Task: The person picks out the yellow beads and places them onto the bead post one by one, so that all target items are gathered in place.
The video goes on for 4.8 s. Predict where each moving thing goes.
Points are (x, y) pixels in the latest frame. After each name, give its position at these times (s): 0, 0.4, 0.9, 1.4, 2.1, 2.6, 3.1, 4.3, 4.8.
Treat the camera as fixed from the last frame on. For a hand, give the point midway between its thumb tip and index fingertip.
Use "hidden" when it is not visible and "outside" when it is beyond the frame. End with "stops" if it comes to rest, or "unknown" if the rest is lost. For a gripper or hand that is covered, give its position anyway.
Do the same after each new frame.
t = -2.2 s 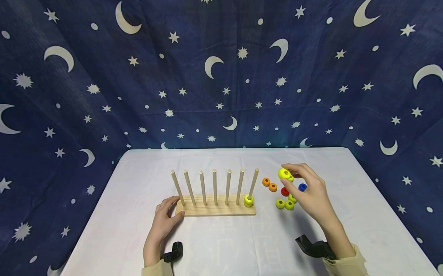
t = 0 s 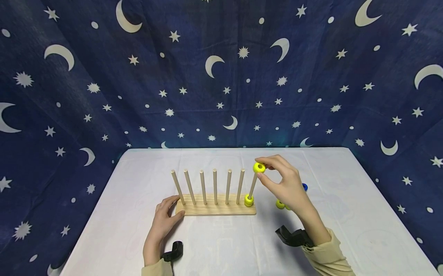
yellow bead: (259, 168) (258, 169) (257, 171) (256, 173) (250, 196) stops
right hand: (259, 169) (257, 170) (257, 172) (256, 173) (256, 175) (258, 177) (264, 183) (276, 196) (280, 199)

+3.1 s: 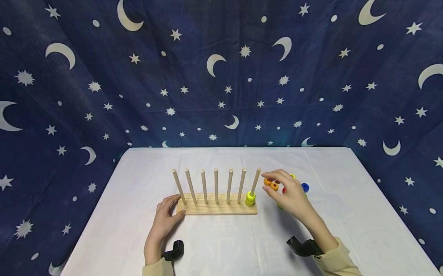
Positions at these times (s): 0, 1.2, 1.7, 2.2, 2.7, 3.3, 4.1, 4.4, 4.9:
yellow bead: (281, 205) (281, 205) (281, 205) (281, 205) (281, 203) (281, 202) (281, 199) (280, 196) (279, 190)
right hand: (265, 183) (278, 196) (281, 199) (281, 201) (281, 204) (281, 204) (280, 200) (279, 197) (279, 191)

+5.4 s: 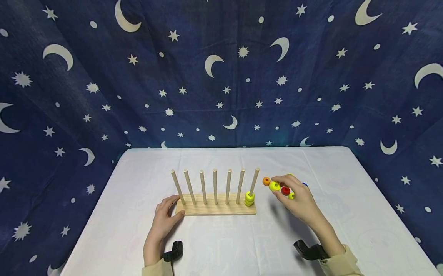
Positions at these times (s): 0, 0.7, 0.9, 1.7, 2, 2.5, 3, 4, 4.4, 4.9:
yellow bead: (275, 186) (273, 177) (271, 175) (269, 169) (266, 167) (262, 167) (259, 167) (258, 169) stops
right hand: (275, 188) (273, 179) (272, 176) (269, 169) (267, 168) (262, 167) (259, 166) (256, 170) stops

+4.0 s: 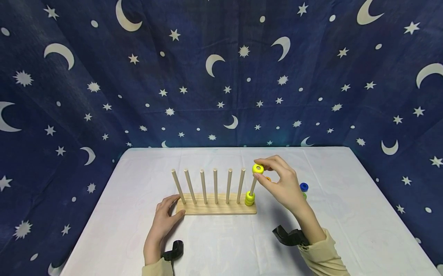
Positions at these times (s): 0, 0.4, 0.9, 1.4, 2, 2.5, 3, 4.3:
yellow bead: (258, 169) (258, 169) (258, 171) (251, 193) stops
right hand: (256, 170) (257, 171) (257, 171) (259, 173) (267, 182) (276, 190) (284, 196) (292, 203)

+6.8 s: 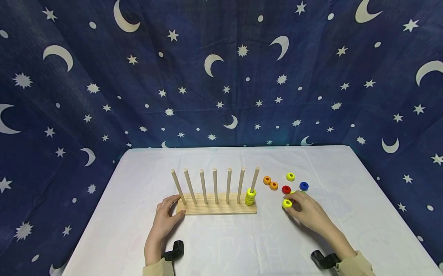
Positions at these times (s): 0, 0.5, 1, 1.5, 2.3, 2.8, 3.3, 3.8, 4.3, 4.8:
yellow bead: (287, 204) (286, 200) (283, 195) (280, 190) (276, 182) (273, 177) (271, 173) (268, 170) (265, 168) (261, 167)
right hand: (288, 205) (287, 201) (284, 197) (281, 191) (277, 184) (273, 179) (272, 175) (269, 172) (265, 169) (262, 168)

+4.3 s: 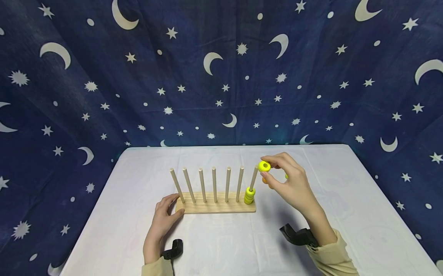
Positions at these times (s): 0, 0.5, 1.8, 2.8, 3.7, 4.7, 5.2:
yellow bead: (264, 166) (261, 165) (257, 168) (255, 172) (251, 188) stops
right hand: (264, 168) (261, 166) (256, 169) (255, 173) (262, 178) (280, 188) (288, 191)

